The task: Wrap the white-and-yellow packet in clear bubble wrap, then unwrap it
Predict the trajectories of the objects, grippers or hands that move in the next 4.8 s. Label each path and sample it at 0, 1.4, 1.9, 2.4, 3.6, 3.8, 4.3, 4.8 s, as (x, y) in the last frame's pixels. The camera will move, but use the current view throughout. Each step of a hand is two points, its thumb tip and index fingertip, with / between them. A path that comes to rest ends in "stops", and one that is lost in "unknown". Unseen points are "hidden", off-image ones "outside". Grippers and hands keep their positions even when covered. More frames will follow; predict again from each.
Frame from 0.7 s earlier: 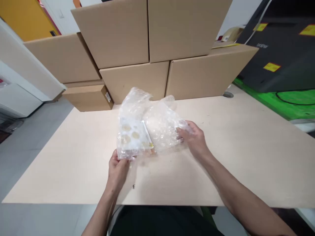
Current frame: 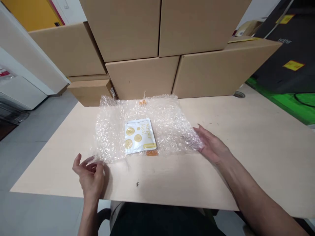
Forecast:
white-and-yellow packet: (140, 136) (154, 148) (127, 145) (124, 145) (154, 139) (150, 140) (152, 139) (188, 126)
clear bubble wrap sheet: (147, 128) (166, 140) (162, 140) (157, 140) (172, 134) (171, 133) (175, 132) (192, 126)
left hand: (104, 160)/(83, 152) (139, 148)/(139, 150) (115, 143)/(111, 147) (110, 147)/(107, 147) (154, 144)/(157, 141) (143, 140)/(137, 130) (152, 138)/(143, 132) (190, 131)/(187, 122)
right hand: (194, 128)/(189, 129) (220, 150)/(225, 154) unknown

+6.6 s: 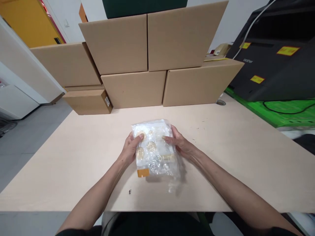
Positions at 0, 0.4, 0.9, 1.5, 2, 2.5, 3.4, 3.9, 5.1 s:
white-and-yellow packet: (153, 144) (150, 140) (152, 139) (152, 137) (150, 133) (152, 134) (152, 130) (152, 130) (149, 132)
clear bubble wrap sheet: (155, 149) (153, 144) (155, 142) (155, 139) (153, 136) (155, 137) (155, 133) (155, 133) (159, 135)
left hand: (143, 135)/(144, 132) (143, 132)/(131, 127) (151, 145)/(130, 124) (145, 140)/(129, 128) (149, 143)/(138, 127) (149, 150)/(141, 128) (146, 148)/(139, 124) unknown
right hand: (164, 136)/(163, 124) (162, 139)/(168, 125) (165, 149)/(164, 128) (169, 145)/(169, 128) (168, 138)/(163, 132) (168, 139)/(168, 132) (167, 141)/(164, 130) (171, 134)/(167, 127) (173, 129)/(175, 139)

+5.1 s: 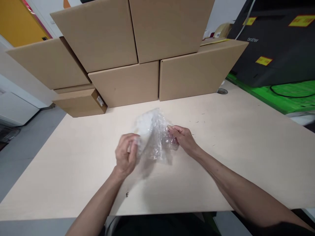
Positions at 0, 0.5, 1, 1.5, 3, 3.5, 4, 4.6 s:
white-and-yellow packet: (144, 131) (113, 142) (114, 145) (117, 147) (137, 151) (122, 153) (122, 152) (124, 148)
clear bubble wrap sheet: (154, 134) (137, 139) (132, 143) (133, 141) (154, 144) (156, 145) (160, 147) (158, 148)
left hand: (134, 141)/(138, 138) (105, 152)/(101, 151) (101, 168)/(82, 160) (96, 171)/(96, 170) (124, 157)/(122, 163) (108, 157)/(102, 164) (109, 156)/(105, 152) (123, 152)/(122, 152)
right hand: (168, 126)/(172, 136) (173, 124)/(176, 117) (159, 144)/(158, 141) (161, 145)/(153, 152) (201, 153)/(206, 150) unknown

